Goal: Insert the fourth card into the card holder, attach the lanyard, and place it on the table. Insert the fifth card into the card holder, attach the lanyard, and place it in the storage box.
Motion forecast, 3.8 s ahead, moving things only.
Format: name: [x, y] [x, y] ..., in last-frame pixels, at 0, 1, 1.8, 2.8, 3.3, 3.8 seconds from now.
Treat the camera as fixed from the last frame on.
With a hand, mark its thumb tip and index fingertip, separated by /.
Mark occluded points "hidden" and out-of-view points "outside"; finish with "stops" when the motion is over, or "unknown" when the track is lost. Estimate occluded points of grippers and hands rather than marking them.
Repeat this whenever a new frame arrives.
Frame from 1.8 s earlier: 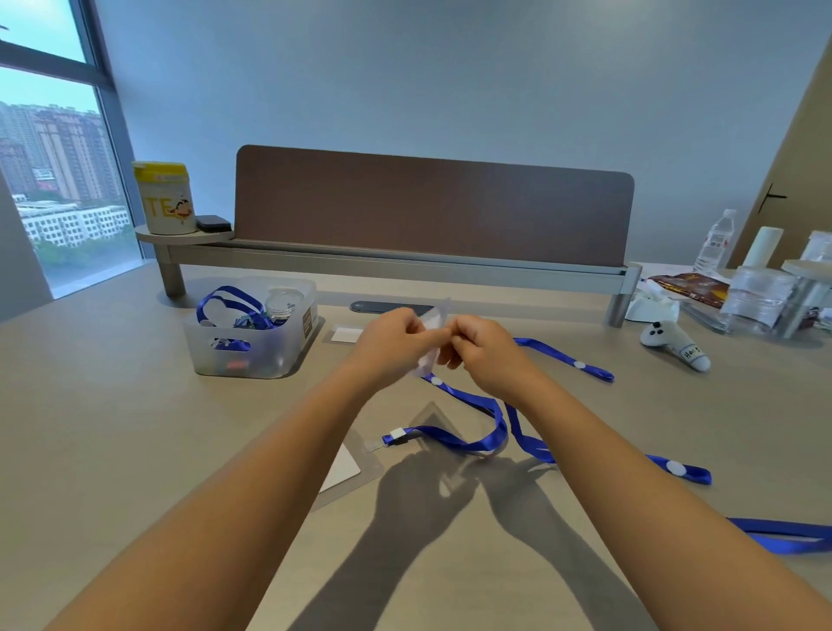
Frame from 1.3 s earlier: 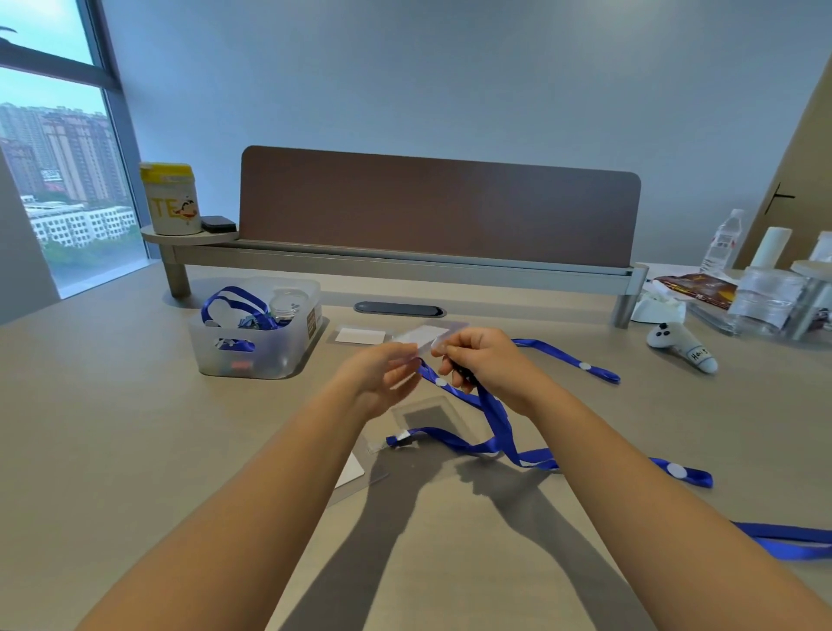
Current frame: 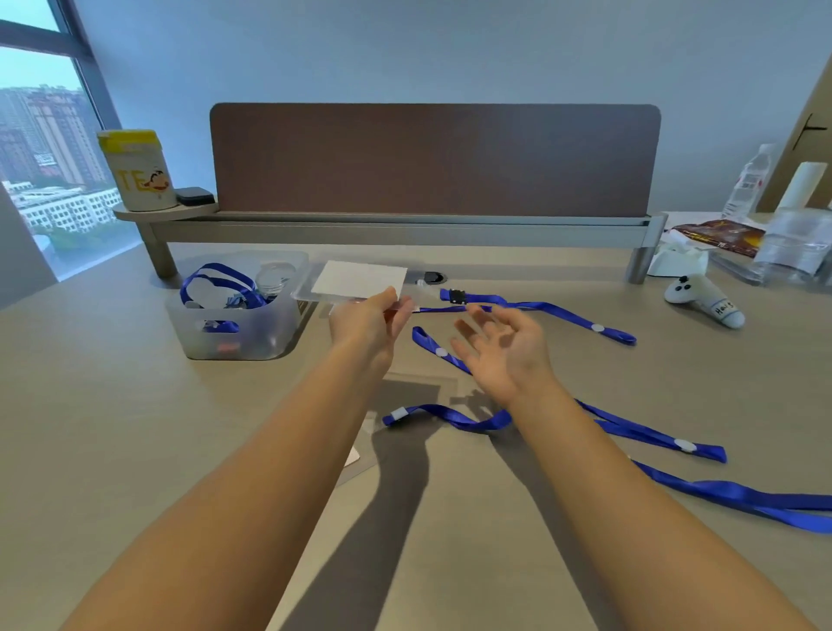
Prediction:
clear card holder with white card: [359, 280] [347, 313] [325, 334] stops
blue lanyard with black clip: [605, 419] [522, 308] [516, 327] stops
clear card holder with white card: [354, 457] [354, 457] [354, 457] [321, 432] [317, 390] [379, 410]
blue lanyard with white clip: [489, 424] [489, 424] [489, 424] [482, 462] [464, 479] [459, 484]
left hand: [395, 290]/[397, 290] [376, 320]/[374, 324] [359, 337]/[349, 345] [341, 401]/[355, 385] [328, 353]/[338, 326] [380, 362]/[375, 331]
right hand: [481, 313]/[469, 307] [518, 310]/[514, 298] [448, 356]/[465, 365] [402, 411]/[389, 375] [381, 385]/[375, 395] [379, 356]/[362, 370]

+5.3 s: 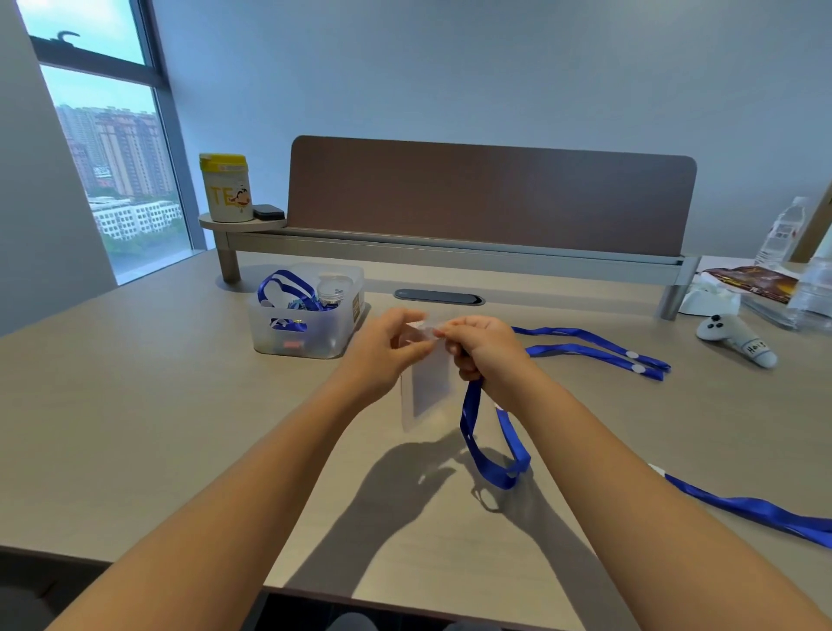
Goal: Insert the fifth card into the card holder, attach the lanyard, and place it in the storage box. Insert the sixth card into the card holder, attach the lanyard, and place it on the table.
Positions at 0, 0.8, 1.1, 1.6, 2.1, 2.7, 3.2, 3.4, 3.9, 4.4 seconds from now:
clear card holder with white card: [428, 377] [390, 374] [377, 366] [356, 354] [337, 342] [268, 321] [260, 330] [287, 313] [459, 372] [506, 407]
blue lanyard with white clip: [491, 466] [565, 474] [546, 404] [569, 491] [457, 405] [329, 254] [306, 297] [310, 305] stops
blue lanyard with white clip: [767, 513] [767, 513] [767, 513] [767, 513] [767, 513] [767, 513] [767, 513] [767, 513] [767, 513] outside
left hand: [430, 335]/[424, 311] [421, 342]/[420, 336] [440, 356]/[439, 350] [429, 356]/[427, 348] [348, 327]/[348, 324] [256, 276]/[258, 276] [250, 283]/[250, 282] [275, 287]/[276, 284] [475, 355]/[482, 345] [537, 389]/[540, 389]
right hand: [437, 327]/[434, 341] [522, 399]/[512, 385] [550, 423]/[537, 418] [521, 422]/[525, 425] [450, 354]/[452, 362] [349, 225]/[348, 224] [324, 304]/[317, 287] [357, 294]/[346, 278] [574, 414]/[569, 400] [621, 452]/[628, 467]

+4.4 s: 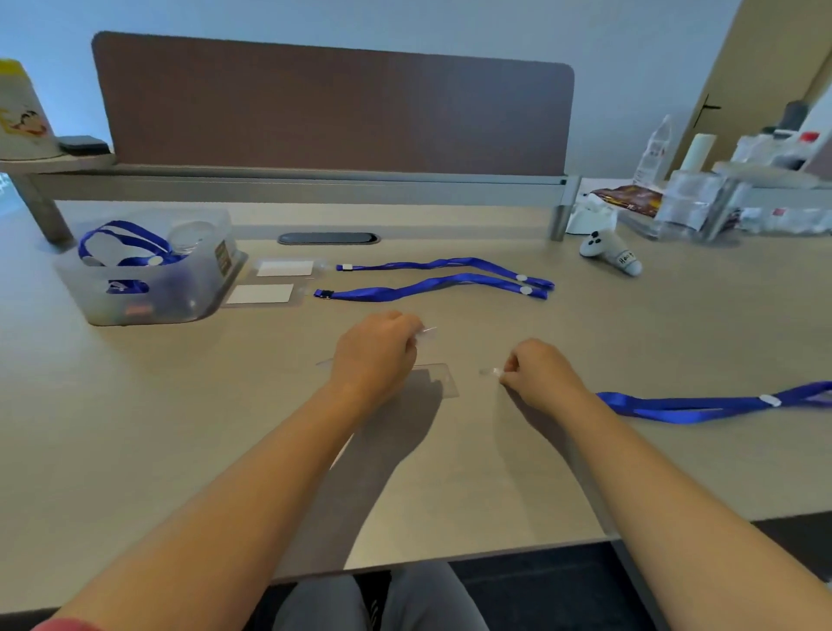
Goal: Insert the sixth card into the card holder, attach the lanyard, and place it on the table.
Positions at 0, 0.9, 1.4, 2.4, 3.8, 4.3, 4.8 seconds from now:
clear card holder with white card: [390, 346] [363, 329] [349, 303] [344, 328] [277, 274] [263, 264] [299, 279]
blue lanyard with white clip: [695, 409] [588, 418] [473, 439] [453, 418] [465, 423] [526, 408] [475, 269]
left hand: [412, 323]/[419, 323] [354, 290]/[364, 276] [336, 326]/[350, 294] [344, 288]/[343, 294] [290, 285]/[300, 288] [281, 263]/[285, 272] [316, 277]/[322, 285]
right hand: [502, 373]/[511, 386] [385, 292]/[381, 309] [365, 264]/[357, 301] [343, 296]/[337, 306] [380, 308]/[369, 307] [365, 319]/[367, 297] [493, 261]/[486, 253]

